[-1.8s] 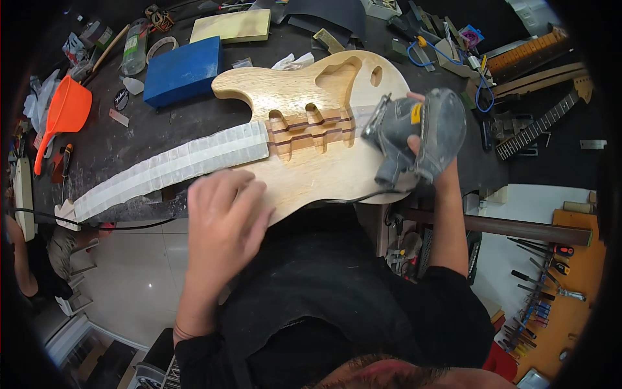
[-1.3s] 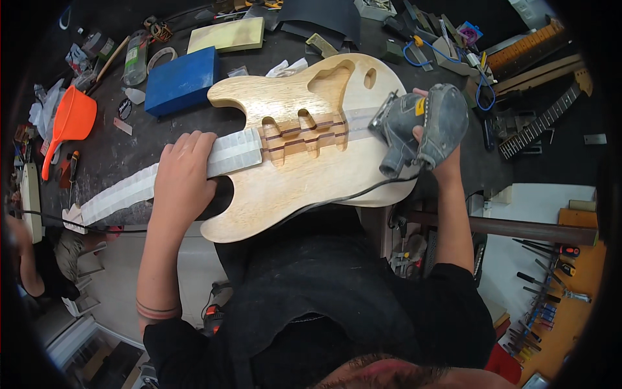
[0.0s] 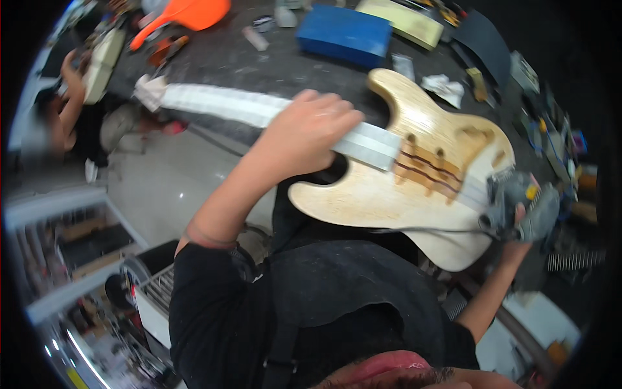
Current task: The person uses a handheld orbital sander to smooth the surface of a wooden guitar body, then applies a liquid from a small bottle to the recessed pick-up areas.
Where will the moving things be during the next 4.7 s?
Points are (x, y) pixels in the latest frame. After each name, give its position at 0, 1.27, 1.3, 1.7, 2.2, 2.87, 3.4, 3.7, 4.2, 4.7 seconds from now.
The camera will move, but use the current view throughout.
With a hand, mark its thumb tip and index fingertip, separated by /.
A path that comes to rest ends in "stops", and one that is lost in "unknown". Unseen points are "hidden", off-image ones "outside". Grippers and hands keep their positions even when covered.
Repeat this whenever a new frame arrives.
grey orbital sander: (521, 206) (523, 182) (522, 178) (523, 182) (522, 173) (516, 192) (517, 188) (524, 169) (525, 168) (519, 205)
wooden guitar with taped neck: (420, 165) (408, 171) stops
left hand: (322, 141)/(351, 122) (297, 138)/(334, 106) stops
right hand: (518, 203)/(538, 180) (515, 175)/(530, 156) (513, 172)/(530, 154) (514, 177)/(531, 156) (515, 170)/(530, 149) (507, 184)/(527, 159) (507, 181)/(526, 157) (514, 167)/(530, 148) (519, 163)/(533, 143) (510, 202)/(536, 176)

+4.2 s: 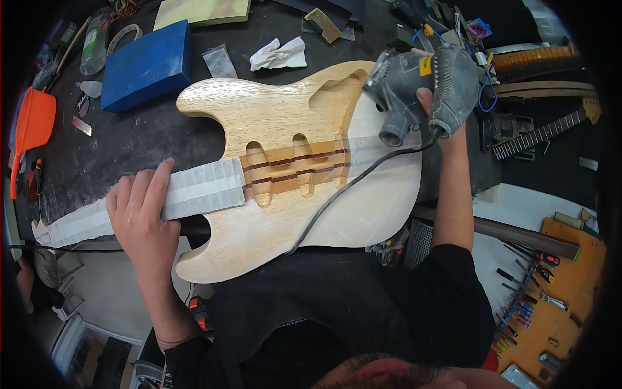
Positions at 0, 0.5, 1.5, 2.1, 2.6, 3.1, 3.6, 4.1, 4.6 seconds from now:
grey orbital sander: (424, 89) (434, 136) (429, 101) (425, 84) (423, 80) (412, 74) (408, 69) (413, 67) (406, 66)
right hand: (413, 89)/(422, 56) (421, 140)/(442, 92) (416, 91)/(431, 75) (412, 83)/(428, 69) (406, 80)/(420, 62) (394, 74)/(405, 54) (393, 68)/(403, 60) (402, 63)/(414, 54) (391, 64)/(402, 52)

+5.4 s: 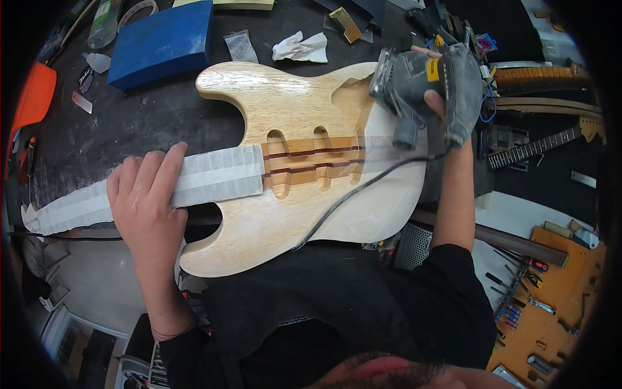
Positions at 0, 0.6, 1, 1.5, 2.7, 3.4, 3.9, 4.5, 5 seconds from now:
grey orbital sander: (430, 91) (431, 103) (423, 97) (425, 114) (426, 121) (416, 157) (402, 197) (401, 176) (403, 165)
black sander power cord: (342, 199) (342, 199) (364, 145) (307, 91) (278, 146) (247, 169) (217, 186) (220, 189) (224, 191)
left hand: (162, 190)/(176, 148) (166, 200)/(177, 144) (334, 216)/(369, 165) (317, 113)/(324, 55) (280, 211)/(285, 199) (243, 233)/(250, 226) (212, 253)/(217, 249) (216, 251)/(220, 248) (221, 251)/(225, 249)
right hand: (419, 92)/(420, 48) (416, 100)/(440, 74) (420, 96)/(433, 77) (421, 138)/(425, 102) (410, 126)/(428, 108) (400, 172)/(429, 133) (379, 222)/(410, 162) (383, 196)/(409, 147) (382, 183)/(407, 146)

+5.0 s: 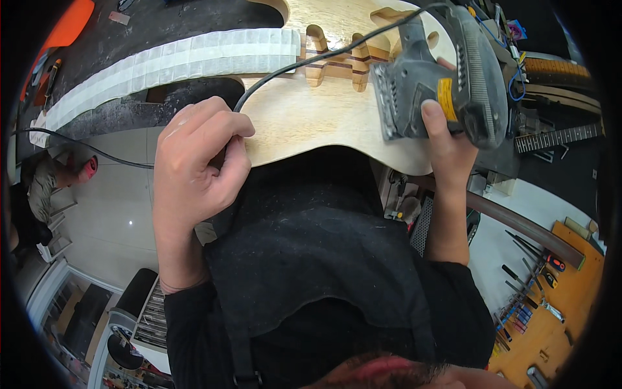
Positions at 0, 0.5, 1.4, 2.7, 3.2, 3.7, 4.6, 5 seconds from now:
grey orbital sander: (439, 86) (427, 110) (410, 77) (406, 45) (407, 38) (415, 44) (421, 51) (418, 49)
black sander power cord: (249, 91) (210, 93) (204, 91) (234, 73) (241, 71) (252, 71) stops
left hand: (232, 143)/(238, 134) (201, 142)/(207, 133) (199, 145)/(204, 138) (223, 121)/(230, 110) (230, 118)/(238, 107) (238, 117)/(244, 101) (241, 115)/(246, 96) (246, 117)/(249, 104)
right hand: (419, 100)/(443, 70) (402, 141)/(434, 78) (383, 103)/(419, 52) (383, 68)/(406, 21) (384, 54)/(402, 16) (397, 58)/(415, 19) (398, 64)/(416, 24) (399, 66)/(417, 27)

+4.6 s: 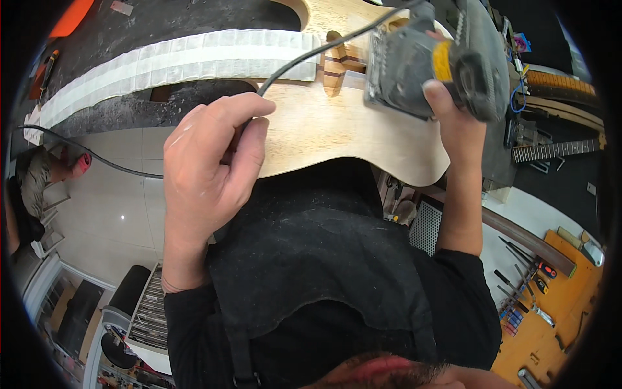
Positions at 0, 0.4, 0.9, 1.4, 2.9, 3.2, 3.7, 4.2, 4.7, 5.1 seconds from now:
grey orbital sander: (437, 66) (434, 64) (431, 72) (426, 62) (462, 113) (472, 100) (470, 109) (464, 94) (466, 90) (458, 82)
black sander power cord: (274, 77) (272, 79) (271, 79) (272, 78) (346, 111) (368, 102) (347, 89) (351, 81) stops
left hand: (254, 122)/(263, 103) (260, 124)/(267, 112) (258, 128)/(267, 115) (261, 128)/(270, 113) (326, 179)/(358, 160) (338, 158)/(365, 139) (327, 154)/(347, 126) (334, 148)/(355, 118) (335, 150)/(349, 124) (339, 148)/(352, 124)
right hand: (414, 77)/(434, 39) (415, 80)/(435, 41) (410, 88)/(434, 44) (402, 76)/(426, 42) (450, 125)/(476, 94) (462, 107)/(482, 82) (454, 118)/(472, 89) (450, 106)/(463, 75) (448, 93)/(470, 69) (443, 85)/(454, 74)

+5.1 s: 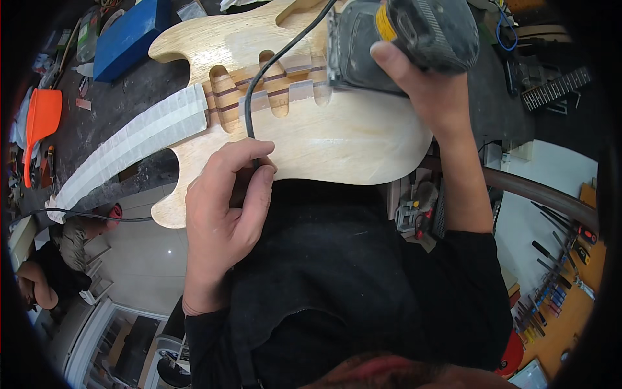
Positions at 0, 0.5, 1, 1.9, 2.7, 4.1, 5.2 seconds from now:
grey orbital sander: (398, 39) (404, 48) (435, 52) (453, 97) (449, 52) (439, 108) (445, 157)
black sander power cord: (248, 107) (245, 108) (267, 107) (271, 110) (311, 90) (273, 105) (297, 122)
left hand: (266, 174)/(264, 149) (266, 173)/(263, 148) (272, 175)/(276, 147) (270, 178)/(269, 152) (290, 157)/(295, 134) (260, 171)/(270, 155) (271, 182)/(286, 167)
right hand: (378, 51)/(392, 31) (390, 56)/(401, 27) (415, 68)/(426, 39) (432, 116)/(455, 72) (434, 48)/(444, 34) (403, 117)/(427, 93) (422, 160)/(453, 131)

